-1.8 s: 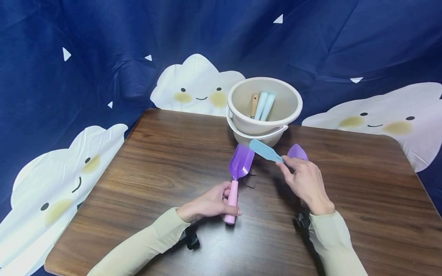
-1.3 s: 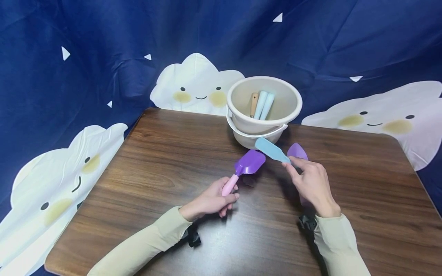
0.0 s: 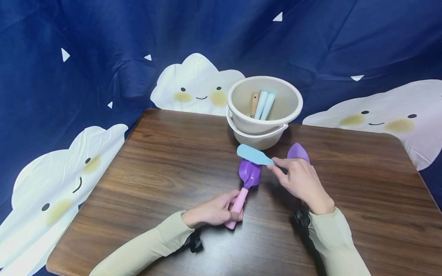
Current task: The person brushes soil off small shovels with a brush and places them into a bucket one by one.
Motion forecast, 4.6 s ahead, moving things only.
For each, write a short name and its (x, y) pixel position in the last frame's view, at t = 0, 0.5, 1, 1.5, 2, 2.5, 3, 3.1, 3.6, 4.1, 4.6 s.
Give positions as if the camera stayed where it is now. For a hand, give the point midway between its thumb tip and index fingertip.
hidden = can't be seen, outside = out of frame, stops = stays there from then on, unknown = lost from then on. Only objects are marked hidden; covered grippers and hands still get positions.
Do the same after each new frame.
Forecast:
light blue brush: (265, 160) (269, 156) (257, 173) (269, 161) (267, 159) (257, 174) (271, 157) (269, 157) (253, 181) (262, 164) (270, 156)
square purple shovel with pink handle: (244, 190) (241, 188) (238, 179) (237, 179) (239, 184) (239, 184) (241, 188) stops
left hand: (247, 211) (245, 211) (248, 200) (245, 203) (245, 209) (243, 210) (244, 213) stops
right hand: (274, 164) (279, 162) (269, 178) (278, 166) (278, 166) (270, 177) (281, 162) (280, 163) (266, 183) (273, 168) (281, 161)

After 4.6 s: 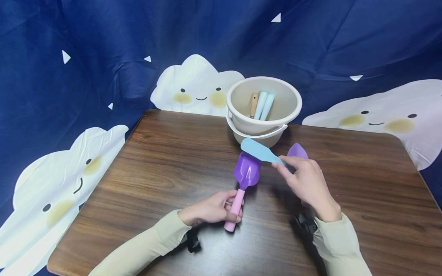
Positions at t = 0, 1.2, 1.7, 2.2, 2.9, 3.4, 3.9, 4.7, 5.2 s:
light blue brush: (269, 156) (274, 157) (262, 175) (273, 156) (258, 172) (279, 154) (263, 169) (302, 156) (316, 153)
square purple shovel with pink handle: (242, 189) (237, 186) (238, 183) (237, 183) (239, 184) (240, 187) (239, 182) (232, 155) (247, 125)
left hand: (246, 214) (244, 211) (245, 207) (243, 208) (244, 208) (245, 211) (246, 206) (242, 179) (256, 137)
right hand: (280, 161) (284, 162) (272, 178) (283, 163) (271, 175) (288, 159) (276, 174) (309, 164) (323, 161)

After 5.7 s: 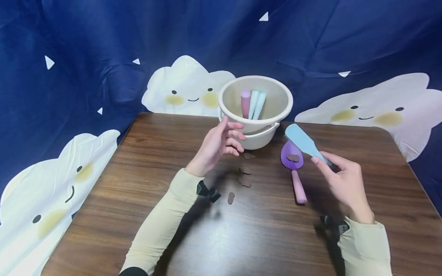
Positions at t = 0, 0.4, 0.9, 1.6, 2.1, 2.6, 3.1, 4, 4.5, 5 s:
light blue brush: (311, 149) (320, 142) (320, 144) (320, 147) (318, 149) (305, 158) (285, 176) (280, 182) (284, 177) (286, 175)
pointed purple shovel with pink handle: (294, 170) (294, 170) (294, 170) (292, 169) (286, 182) (271, 186) (264, 188) (265, 193) (267, 196) (267, 197)
left hand: (242, 123) (263, 157) (301, 196) (304, 191) (298, 206) (285, 216) (276, 219) (275, 227) (277, 229) (276, 230)
right hand: (320, 156) (329, 150) (329, 152) (328, 155) (325, 157) (314, 165) (296, 182) (290, 185) (294, 179) (296, 175)

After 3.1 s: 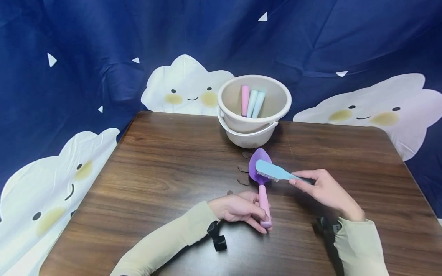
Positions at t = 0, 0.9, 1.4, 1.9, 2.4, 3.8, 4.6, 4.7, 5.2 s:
light blue brush: (283, 175) (278, 180) (282, 176) (284, 173) (287, 167) (279, 181) (291, 160) (291, 160) (279, 178)
pointed purple shovel with pink handle: (262, 186) (263, 191) (265, 194) (265, 195) (265, 196) (262, 190) (264, 194) (264, 195) (261, 188)
left hand: (274, 217) (272, 224) (275, 227) (274, 228) (273, 229) (269, 219) (269, 223) (269, 223) (268, 217)
right hand: (294, 180) (288, 184) (292, 177) (294, 174) (297, 169) (289, 184) (302, 164) (303, 164) (291, 181)

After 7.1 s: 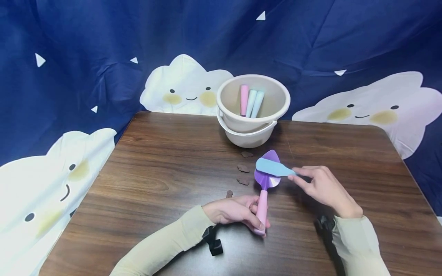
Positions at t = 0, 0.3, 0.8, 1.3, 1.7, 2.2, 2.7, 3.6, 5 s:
light blue brush: (285, 171) (291, 159) (299, 154) (300, 153) (291, 167) (282, 172) (288, 164) (289, 171) (275, 170)
pointed purple shovel with pink handle: (264, 191) (264, 192) (262, 187) (262, 184) stops
left hand: (268, 219) (267, 221) (266, 215) (266, 211) (265, 208) (273, 202) (271, 201) (271, 199) (267, 201)
right hand: (296, 174) (302, 164) (311, 158) (311, 159) (301, 172) (294, 177) (299, 167) (298, 174) (289, 172)

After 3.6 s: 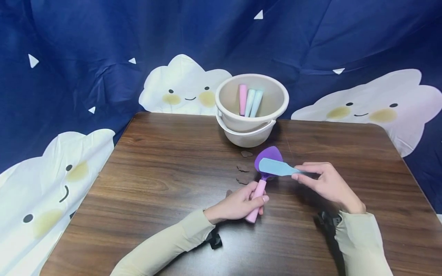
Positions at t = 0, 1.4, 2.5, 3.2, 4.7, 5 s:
light blue brush: (288, 170) (275, 169) (296, 154) (290, 162) (289, 154) (295, 156)
pointed purple shovel with pink handle: (262, 181) (262, 183) (260, 183) (259, 182) (253, 186) (253, 186)
left hand: (271, 199) (266, 200) (266, 200) (265, 199) (257, 203) (257, 202)
right hand: (297, 174) (288, 171) (305, 161) (299, 167) (298, 159) (304, 160)

